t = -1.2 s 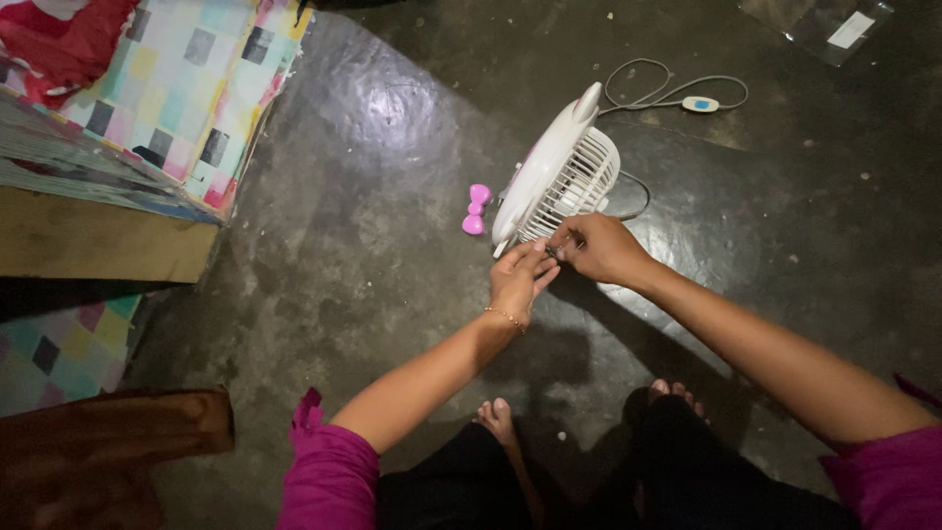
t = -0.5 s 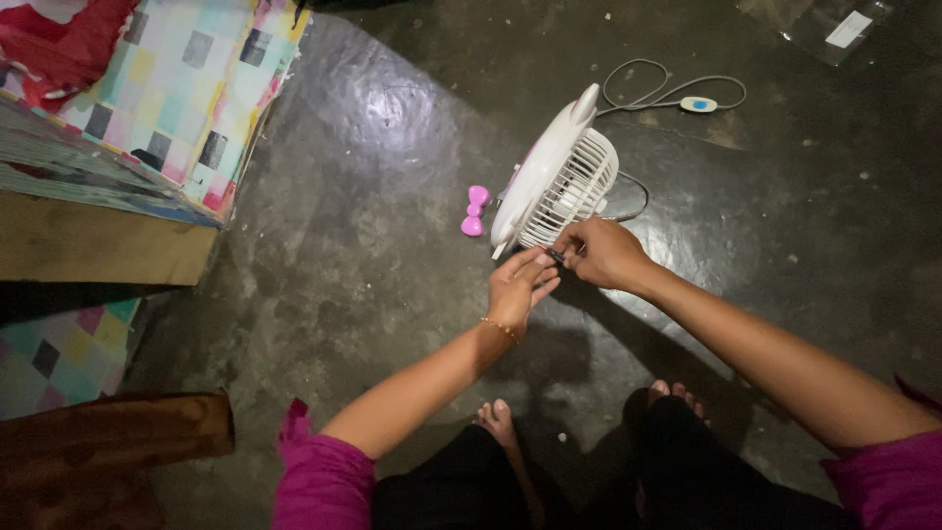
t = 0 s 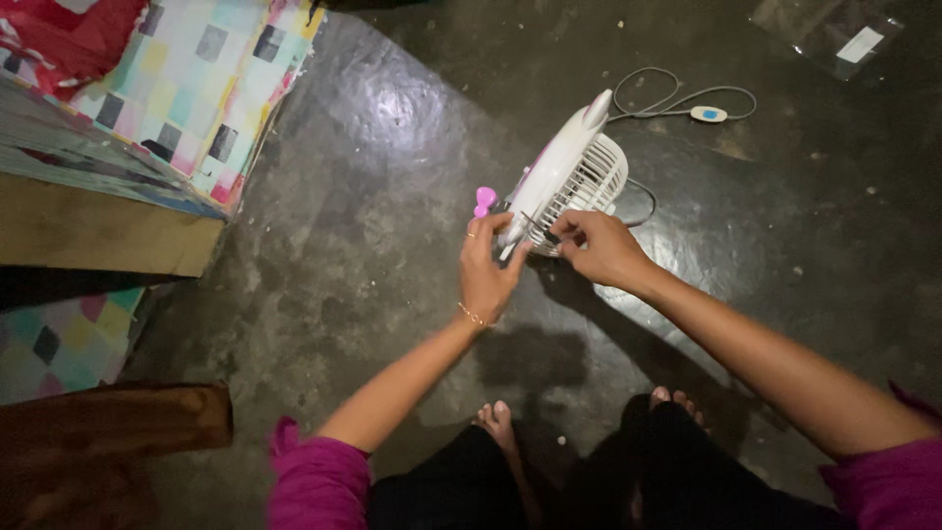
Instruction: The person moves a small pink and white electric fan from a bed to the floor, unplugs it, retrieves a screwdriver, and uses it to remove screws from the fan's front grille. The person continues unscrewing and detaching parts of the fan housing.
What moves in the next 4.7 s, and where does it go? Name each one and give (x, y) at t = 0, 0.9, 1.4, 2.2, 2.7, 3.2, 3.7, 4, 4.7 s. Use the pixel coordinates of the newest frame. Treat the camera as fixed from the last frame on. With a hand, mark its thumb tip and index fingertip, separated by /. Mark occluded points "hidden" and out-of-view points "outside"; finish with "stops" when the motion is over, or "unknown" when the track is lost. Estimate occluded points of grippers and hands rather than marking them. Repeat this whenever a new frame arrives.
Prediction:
small white and pink electric fan: (568, 180) (578, 185) (581, 188) stops
small screwdriver: (546, 230) (546, 221) (534, 218) (527, 217) (527, 215) (516, 214) (515, 207) (522, 209) (525, 213)
left hand: (528, 243)/(508, 216) (506, 219)/(503, 205) (493, 213)/(495, 204) (492, 211)/(495, 205) (494, 211)/(496, 204) (493, 211)/(495, 204) (495, 212)/(496, 205) (496, 211)/(496, 205) (510, 226)/(514, 209)
right hand: (563, 248)/(559, 235) (563, 226)/(567, 219) (535, 227)/(542, 219) (525, 225)/(532, 214) (522, 223)/(529, 214) (521, 221)/(523, 212) (522, 213)/(519, 201) (538, 218)/(530, 206) (539, 218)/(533, 218)

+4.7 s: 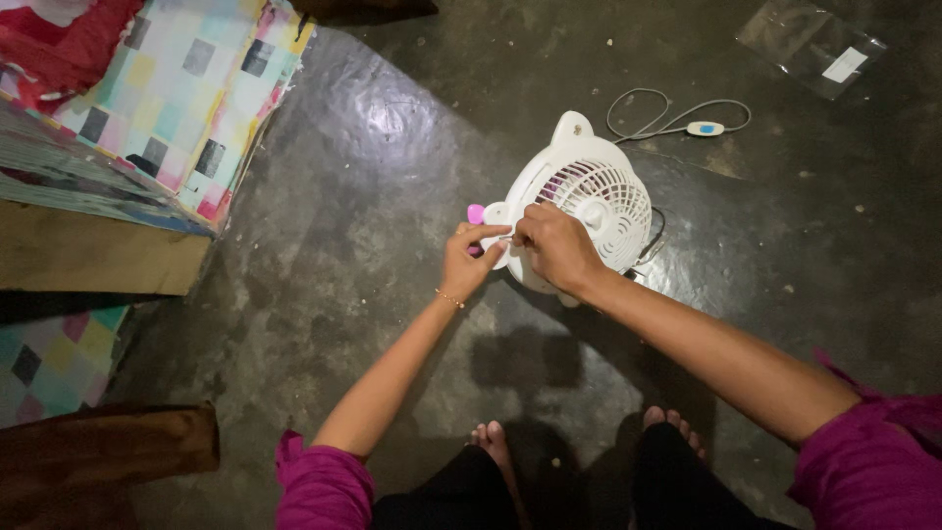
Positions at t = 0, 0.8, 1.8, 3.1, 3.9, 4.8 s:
small screwdriver: (515, 237) (523, 238) (521, 238) (529, 239) (531, 245) (543, 260)
right hand: (529, 242)/(523, 242) (525, 243)/(534, 237) (528, 253)/(526, 236) (515, 249)/(533, 244) (530, 241)/(542, 246) (553, 270)/(543, 261)

